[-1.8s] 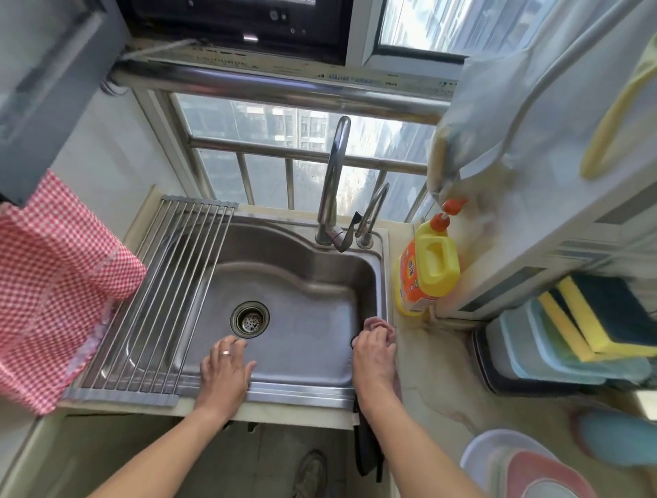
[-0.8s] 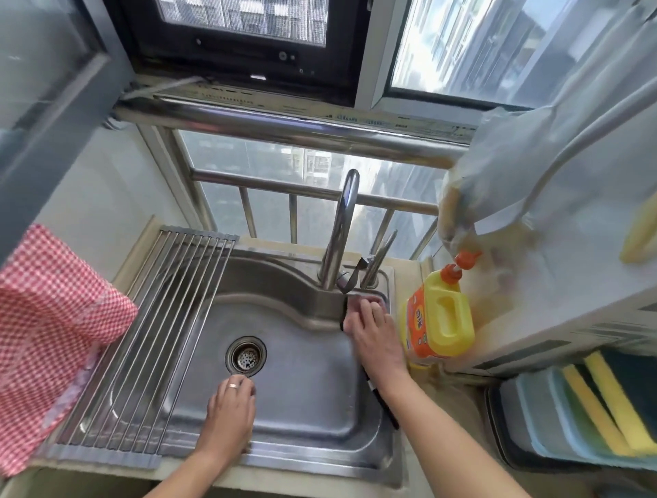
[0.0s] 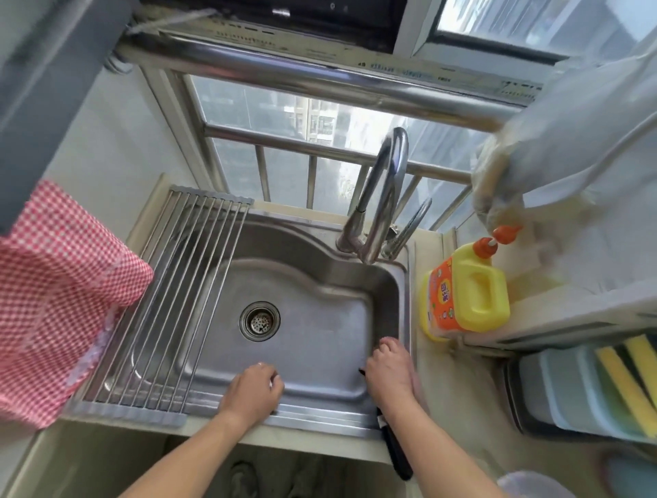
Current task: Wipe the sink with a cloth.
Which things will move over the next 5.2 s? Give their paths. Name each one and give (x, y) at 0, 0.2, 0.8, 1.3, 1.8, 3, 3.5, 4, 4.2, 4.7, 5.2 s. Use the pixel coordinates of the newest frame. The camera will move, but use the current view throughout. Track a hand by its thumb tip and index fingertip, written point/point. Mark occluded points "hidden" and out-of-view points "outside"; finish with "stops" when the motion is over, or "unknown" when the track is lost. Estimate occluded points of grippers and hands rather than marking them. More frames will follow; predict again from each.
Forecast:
pink and black cloth: (395, 426) (371, 448) (325, 334) (345, 318) (358, 340) (361, 299) (361, 327) (334, 385) (308, 369) (287, 284) (313, 294)
left hand: (277, 377)/(273, 387) (267, 378)/(261, 391) (275, 361)/(277, 365) (333, 347)/(332, 306) (356, 365)/(367, 343) (361, 326)/(369, 296) (366, 341)/(370, 332) (332, 389)/(332, 389) (304, 361)/(299, 364) (306, 288)/(301, 279) (330, 314)/(337, 305)
right hand: (356, 372)/(367, 363) (351, 391)/(360, 390) (348, 319)/(352, 313) (383, 344)/(382, 337) (382, 339)/(383, 338) (394, 359)/(390, 335) (393, 360)/(387, 336) (388, 369)/(385, 346) (385, 367)/(381, 351) (373, 342)/(374, 336) (372, 334)/(375, 332)

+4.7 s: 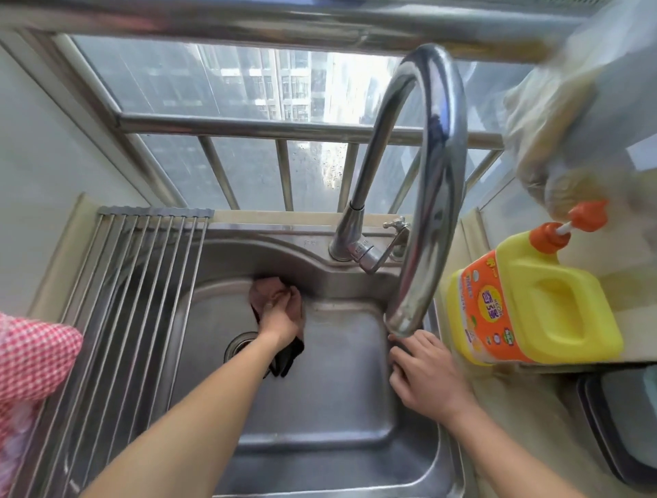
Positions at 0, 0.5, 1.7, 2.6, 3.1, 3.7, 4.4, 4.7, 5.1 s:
pink and black cloth: (276, 308) (310, 315) (343, 374) (324, 273) (302, 262) (305, 296) (262, 226) (245, 238) (298, 247)
left hand: (301, 310)/(293, 298) (335, 337)/(341, 323) (340, 400)/(348, 382) (322, 240)/(318, 235) (303, 241)/(299, 229) (321, 276)/(308, 275) (184, 290)/(169, 251) (184, 292)/(169, 253) (181, 301)/(170, 265)
right hand: (397, 374)/(397, 366) (395, 365)/(398, 361) (395, 362)/(399, 363) (395, 378)/(403, 372) (396, 367)/(403, 369) (315, 311)/(319, 291) (237, 254)/(280, 215) (270, 262)/(255, 219) (314, 261)/(317, 238)

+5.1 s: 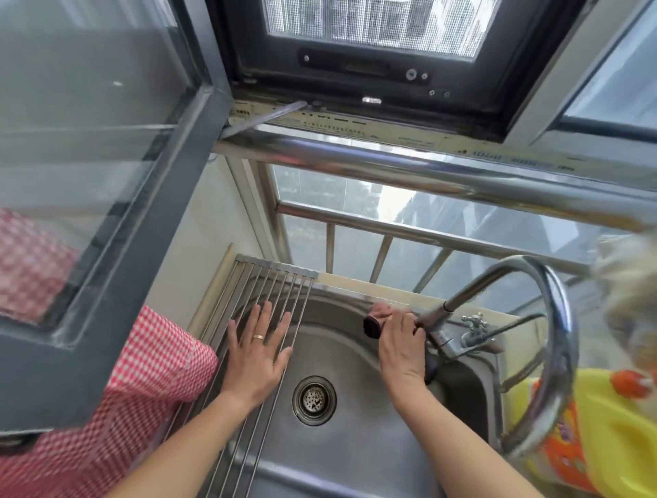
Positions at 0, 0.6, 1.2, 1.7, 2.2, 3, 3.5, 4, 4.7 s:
pink and black cloth: (383, 319) (334, 314) (379, 341) (358, 407) (327, 341) (282, 462) (277, 391) (267, 442) (339, 415)
left hand: (288, 347)/(283, 313) (288, 360)/(284, 326) (282, 367)/(281, 334) (285, 375)/(281, 337) (286, 375)/(280, 335) (269, 381)/(275, 347) (241, 393)/(249, 361) (242, 394)/(250, 361) (274, 427)/(287, 389)
right hand: (396, 335)/(400, 315) (353, 337)/(345, 306) (399, 376)/(397, 346) (349, 458)/(362, 414) (323, 359)/(340, 335) (286, 459)/(268, 445) (265, 398)/(272, 368) (254, 457)/(228, 435) (345, 440)/(338, 419)

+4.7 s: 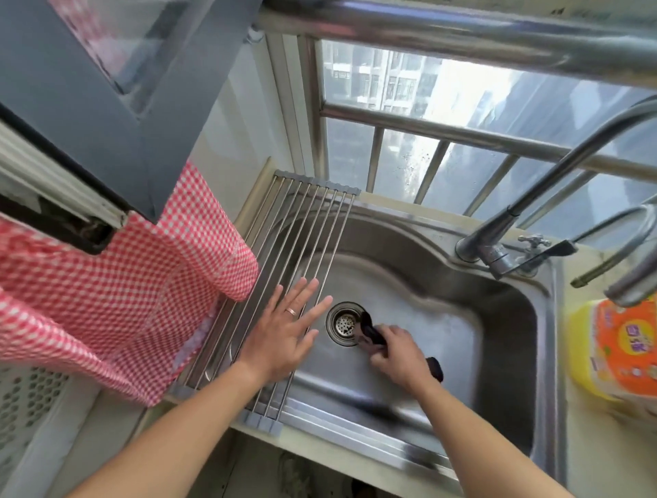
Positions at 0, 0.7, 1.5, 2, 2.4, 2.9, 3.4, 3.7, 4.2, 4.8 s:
pink and black cloth: (374, 336) (337, 350) (358, 402) (306, 388) (355, 409) (313, 402) (277, 391) (316, 411) (422, 453) (401, 439)
roll-up metal drying rack: (275, 293) (275, 293) (275, 293) (275, 293) (275, 293) (275, 293) (278, 277) (279, 283) (272, 282) (272, 282)
left hand: (313, 330)/(327, 296) (311, 328)/(328, 296) (308, 326)/(327, 298) (308, 324)/(324, 295) (306, 331)/(315, 298) (292, 342)/(309, 305) (289, 330)/(303, 293) (294, 334)/(307, 299) (298, 332)/(310, 302) (340, 383)/(355, 376)
right hand: (379, 358)/(372, 339) (342, 363)/(335, 340) (361, 404)/(354, 411) (296, 389)/(288, 371) (365, 422)/(348, 400) (308, 414)/(299, 387) (273, 407)/(263, 390) (333, 422)/(307, 416) (442, 447)/(418, 459) (423, 460)/(396, 439)

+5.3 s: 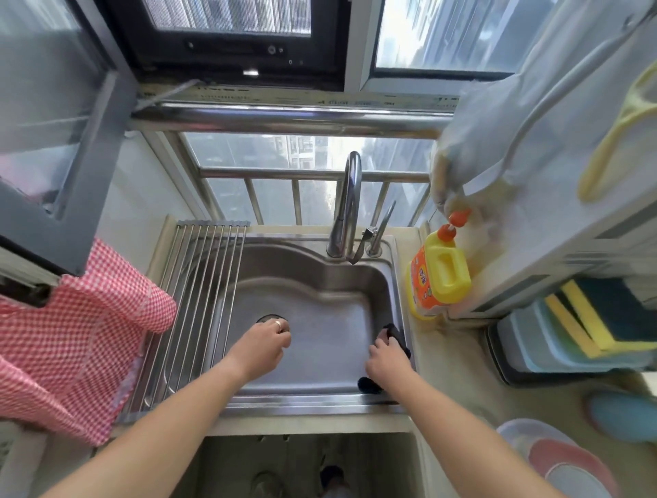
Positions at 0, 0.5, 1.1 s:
pink and black cloth: (386, 354) (385, 288) (367, 385)
left hand: (270, 354)/(277, 353) (284, 332)/(289, 333) (270, 311)/(276, 310)
right hand: (384, 368)/(376, 359) (384, 310)/(377, 298) (342, 377)/(360, 380)

